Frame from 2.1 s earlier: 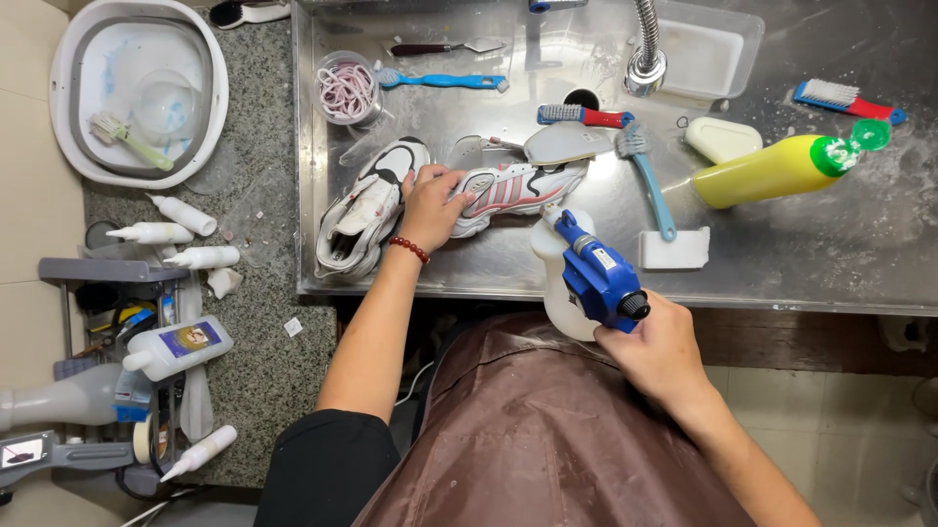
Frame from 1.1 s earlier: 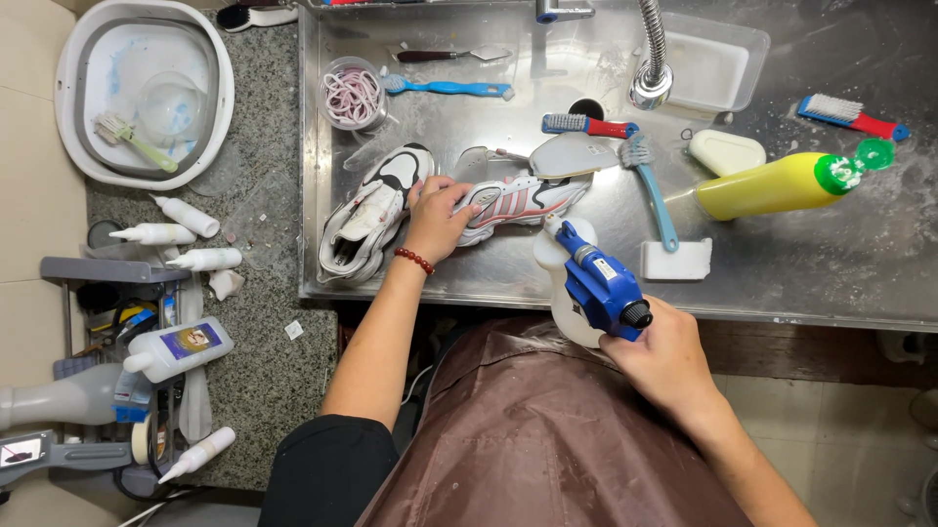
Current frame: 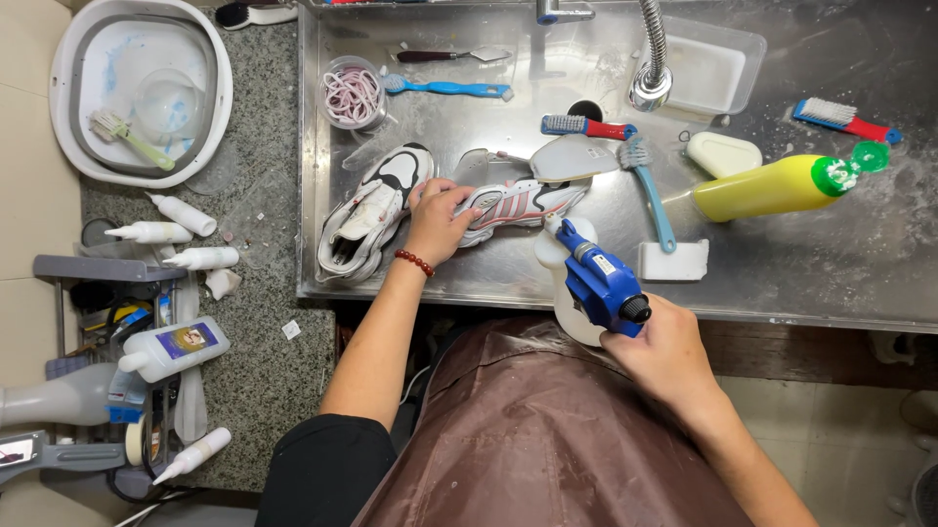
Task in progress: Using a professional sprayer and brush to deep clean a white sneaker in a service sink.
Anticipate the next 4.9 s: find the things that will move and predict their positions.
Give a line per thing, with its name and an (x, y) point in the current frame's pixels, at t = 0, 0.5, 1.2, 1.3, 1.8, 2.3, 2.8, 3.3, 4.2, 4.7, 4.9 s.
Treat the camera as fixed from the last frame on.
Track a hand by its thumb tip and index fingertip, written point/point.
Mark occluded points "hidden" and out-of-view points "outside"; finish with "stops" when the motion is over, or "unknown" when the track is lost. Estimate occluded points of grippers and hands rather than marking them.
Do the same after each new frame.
white sneaker with pink stripes and loose tongue: (514, 201) (516, 204) (528, 199) (526, 205) (518, 223) (529, 240) (537, 156) (534, 150) (532, 154) stops
blue spray gun with white tank: (596, 284) (602, 291) (634, 321) (630, 326) (618, 329) (632, 326) (620, 321) (609, 313) (611, 317) stops
left hand: (479, 213)/(474, 197) (481, 219)/(476, 203) (511, 225)/(523, 218) (513, 235)/(522, 228) (505, 271)/(495, 255) (475, 282)/(528, 217) (533, 225)/(511, 159) (543, 223)/(505, 160) (542, 228)/(504, 165) stops
right hand: (611, 335)/(615, 312) (615, 343)/(622, 319) (641, 374)/(656, 364) (638, 378)/(647, 360) (635, 382)/(635, 353) (644, 380)/(653, 365) (623, 374)/(633, 350) (610, 364)/(628, 340) (616, 368)/(630, 344) stops

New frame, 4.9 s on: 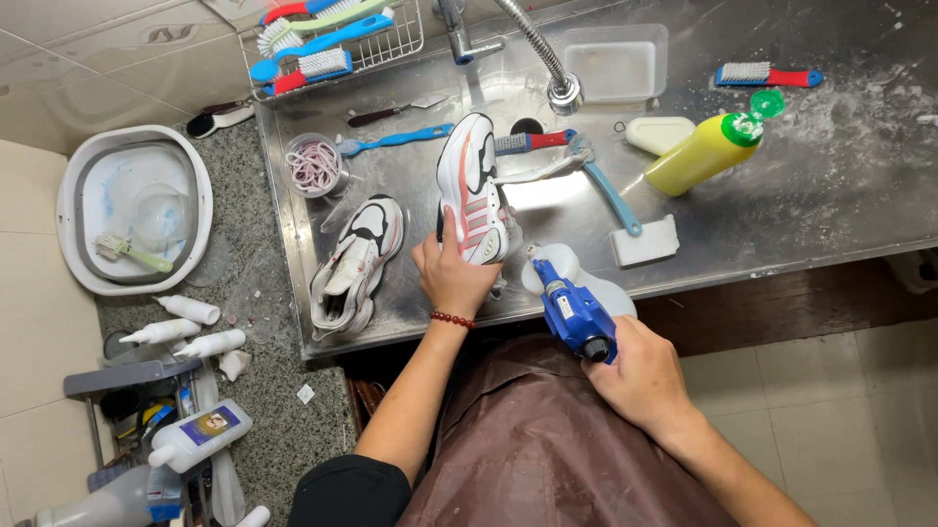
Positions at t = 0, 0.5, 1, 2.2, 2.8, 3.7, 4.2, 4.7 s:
white sneaker with pink stripes and loose tongue: (472, 192) (492, 215) (510, 262) (505, 278) (503, 281) (503, 278) (475, 199) (475, 217)
blue spray gun with white tank: (576, 312) (632, 316) (595, 323) (573, 317) (577, 315) (586, 313) (600, 319) (580, 314)
left hand: (499, 257)/(449, 207) (469, 249)/(461, 217) (467, 249)/(472, 255) (470, 255)/(466, 267) (468, 259)/(468, 271) (469, 259)/(465, 272) (467, 260)/(462, 222) (461, 264)/(462, 237)
right hand: (589, 360)/(598, 332) (633, 363)/(643, 349) (605, 371)/(609, 342) (593, 366)/(589, 340) (596, 364)/(593, 339) (599, 360)/(600, 338) (613, 367)/(613, 341) (606, 362)/(600, 336)

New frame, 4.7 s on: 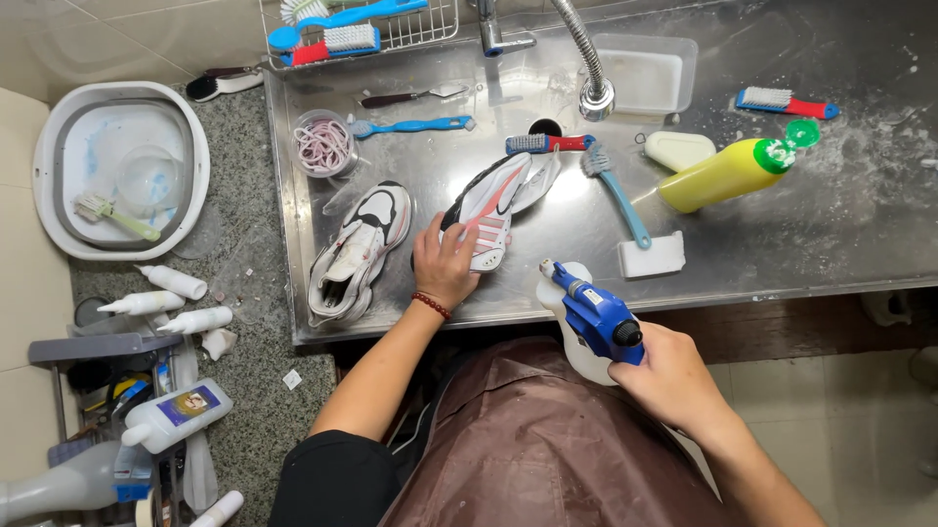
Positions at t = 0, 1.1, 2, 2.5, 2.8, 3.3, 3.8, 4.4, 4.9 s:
white sneaker with pink stripes and loose tongue: (490, 209) (485, 209) (484, 208) (487, 210) (485, 224) (479, 231) (477, 226) (472, 240) (469, 242)
blue spray gun with white tank: (594, 318) (595, 316) (595, 314) (644, 334) (653, 331) (674, 338) (639, 323) (596, 309) (586, 304)
left hand: (470, 256)/(475, 228) (475, 256)/(473, 229) (472, 258)/(471, 228) (466, 254)/(467, 219) (456, 251)/(451, 229) (477, 179)/(462, 158) (474, 166)/(485, 161) (481, 185)/(488, 180) (481, 190)/(489, 181)
right hand: (617, 368)/(612, 340) (618, 366)/(617, 344) (619, 365)/(614, 341) (653, 382)/(664, 371) (649, 374)/(648, 367) (650, 375)/(654, 367) (617, 355)/(624, 349) (585, 353)/(598, 331) (578, 345)/(589, 326)

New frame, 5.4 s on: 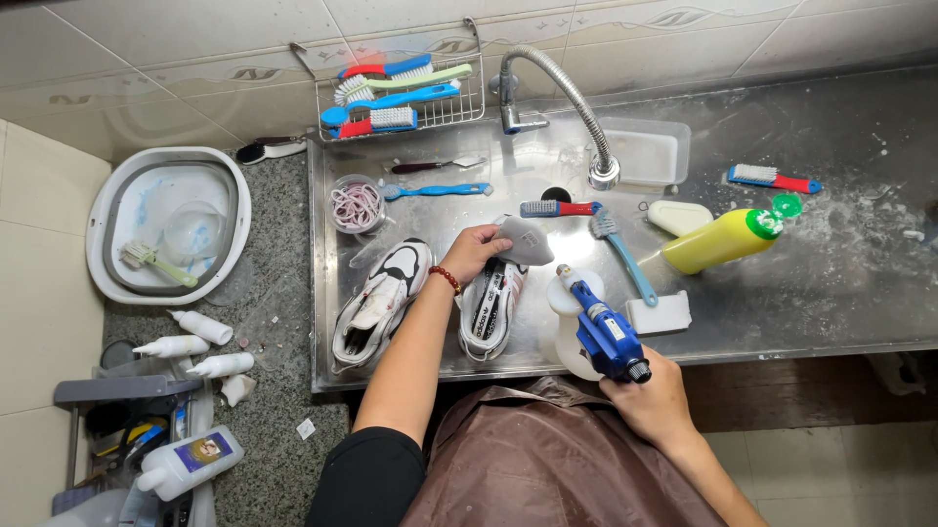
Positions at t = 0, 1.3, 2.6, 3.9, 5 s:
white sneaker with pink stripes and loose tongue: (494, 291) (490, 288) (497, 286) (456, 298) (479, 280)
blue spray gun with white tank: (604, 338) (585, 318) (617, 318) (348, 440) outside
left hand: (509, 244)/(516, 236) (514, 248)/(516, 243) (514, 250)/(511, 245) (394, 447)/(332, 430) (260, 526)/outside
right hand: (604, 377)/(608, 355) (590, 360)/(592, 338) (619, 358)/(623, 341) (392, 464)/(370, 425) (493, 300)/(506, 263)

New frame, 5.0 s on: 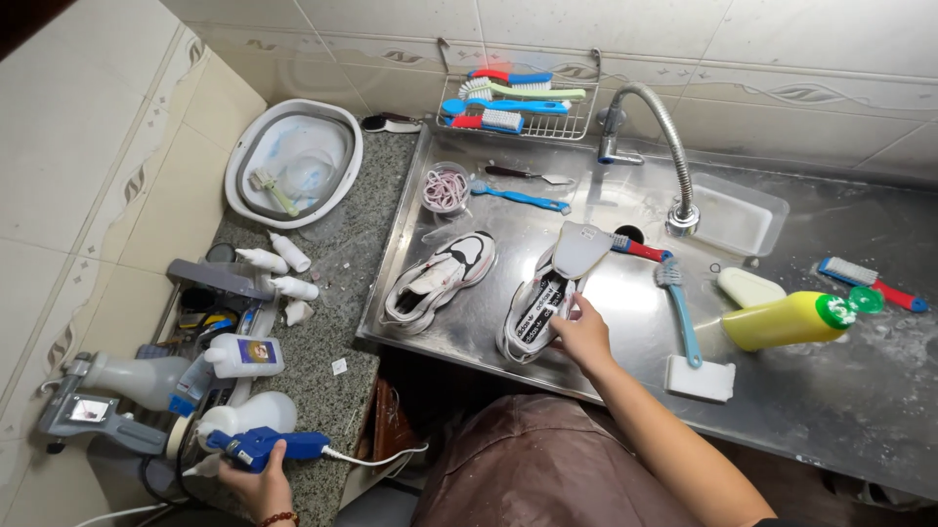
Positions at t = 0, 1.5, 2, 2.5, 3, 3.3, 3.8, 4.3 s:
white sneaker with pink stripes and loose tongue: (550, 296) (578, 257) (570, 269) (573, 278) (579, 283) (586, 284) (581, 284) (581, 292)
blue spray gun with white tank: (256, 441) (288, 403) stops
flexible chrome faucet: (676, 146) (677, 150) (624, 153) (609, 161) (614, 153) (625, 156) stops
left hand: (283, 442)/(235, 452) (557, 277)/(538, 202) (554, 271)/(522, 228) (544, 244)/(545, 235) (547, 249)/(568, 245) (562, 246)/(566, 229) (566, 246)/(536, 231) (561, 249)/(542, 239)
right hand: (553, 322)/(577, 293) (672, 235)/(688, 206) (635, 127)/(637, 122) (588, 230)/(581, 225) (583, 211)/(579, 206) (608, 225)/(622, 201) (594, 274)/(600, 273) (609, 281)/(597, 275)

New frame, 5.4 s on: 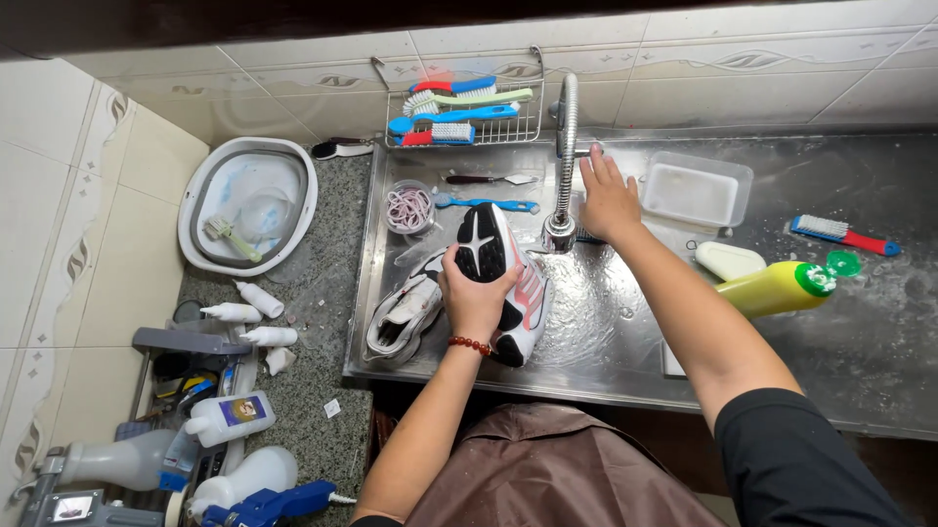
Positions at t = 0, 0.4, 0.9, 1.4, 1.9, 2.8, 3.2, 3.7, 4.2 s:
white sneaker with pink stripes and loose tongue: (503, 284) (527, 296) (559, 306) (559, 306) (559, 306) (559, 306) (568, 304) (570, 308) hidden
blue spray gun with white tank: (256, 496) (256, 496) (256, 496) (256, 496) (245, 521) (591, 458) (678, 481) (597, 440) (597, 438)
left hand: (519, 270)/(454, 246) (504, 270)/(462, 272) (493, 321)/(493, 330) (479, 404)/(470, 371) (266, 500)/(274, 496) (589, 451)/(596, 434) (518, 288)/(499, 285) (522, 296)/(505, 284) unknown
right hand: (590, 199)/(586, 155) (568, 309)/(573, 300) (614, 305)/(618, 284) (587, 333)/(585, 291) (433, 432)/(430, 411) (608, 462)/(609, 415) (679, 522)/(679, 484) (635, 504)/(638, 473) (636, 504)/(639, 475)

